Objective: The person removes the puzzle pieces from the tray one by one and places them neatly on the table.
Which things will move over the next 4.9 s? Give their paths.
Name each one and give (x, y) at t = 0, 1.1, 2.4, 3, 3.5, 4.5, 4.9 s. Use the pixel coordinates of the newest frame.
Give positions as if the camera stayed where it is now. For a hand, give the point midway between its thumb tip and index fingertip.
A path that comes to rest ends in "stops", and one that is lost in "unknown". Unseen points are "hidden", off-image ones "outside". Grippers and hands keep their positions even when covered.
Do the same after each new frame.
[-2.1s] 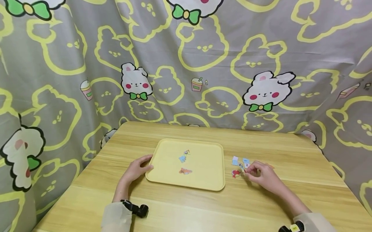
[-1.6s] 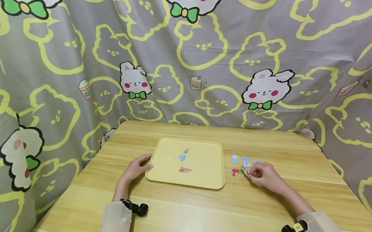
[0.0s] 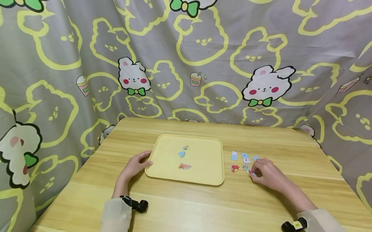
right hand: (252, 176) (248, 172) (211, 167) (196, 168) (187, 169) stops

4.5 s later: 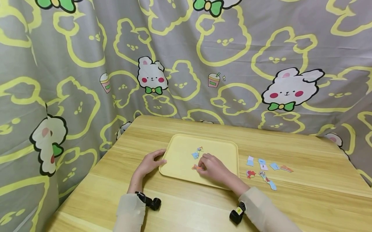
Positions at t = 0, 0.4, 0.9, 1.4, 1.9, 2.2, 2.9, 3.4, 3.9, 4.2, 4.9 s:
orange puzzle piece: (197, 168) (198, 168) (199, 166) (200, 164) (202, 164) (206, 164) (214, 165) (223, 165) (233, 167) (241, 167) (258, 171)
right hand: (199, 170) (199, 170) (199, 169) (200, 167) (203, 167) (207, 168) (216, 168) (225, 168) (235, 170) (243, 171) (262, 175)

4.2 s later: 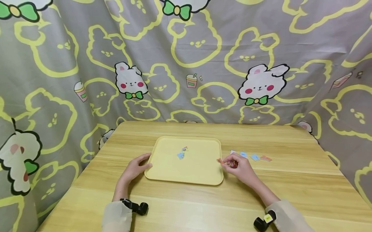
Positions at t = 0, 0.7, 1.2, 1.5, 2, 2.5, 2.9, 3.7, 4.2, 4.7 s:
orange puzzle piece: (222, 162) (238, 164) (246, 163) (252, 163) (258, 164) (262, 164) (261, 165) (259, 169) stops
right hand: (224, 166) (241, 167) (248, 167) (255, 167) (261, 167) (265, 168) (265, 170) (264, 172) stops

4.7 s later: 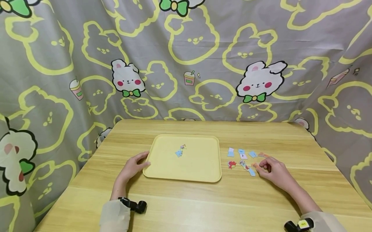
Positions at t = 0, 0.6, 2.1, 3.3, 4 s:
right hand: (261, 169) (257, 167) (214, 156) (195, 150) (184, 148)

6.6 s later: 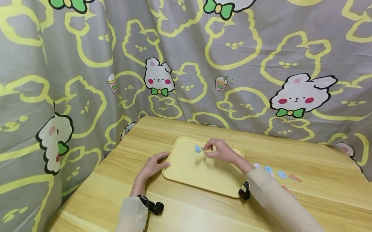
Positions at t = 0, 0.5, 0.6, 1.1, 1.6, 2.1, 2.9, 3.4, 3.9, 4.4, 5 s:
light blue puzzle piece: (200, 150) (201, 151) (202, 151) (209, 153) (219, 156) (228, 160) (243, 166) (253, 168) (265, 173) (277, 177) (293, 182)
right hand: (204, 153) (205, 154) (206, 155) (213, 157) (222, 160) (232, 165) (247, 171) (256, 173) (270, 179) (281, 184) (301, 191)

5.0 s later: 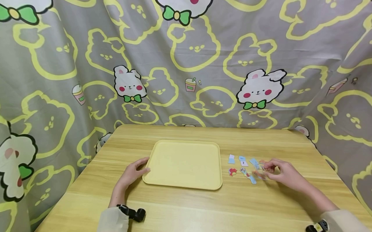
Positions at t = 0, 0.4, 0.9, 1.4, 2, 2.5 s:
light blue puzzle piece: (259, 167) (269, 169) (271, 170) (269, 171) stops
right hand: (267, 173) (276, 175) (279, 177) stops

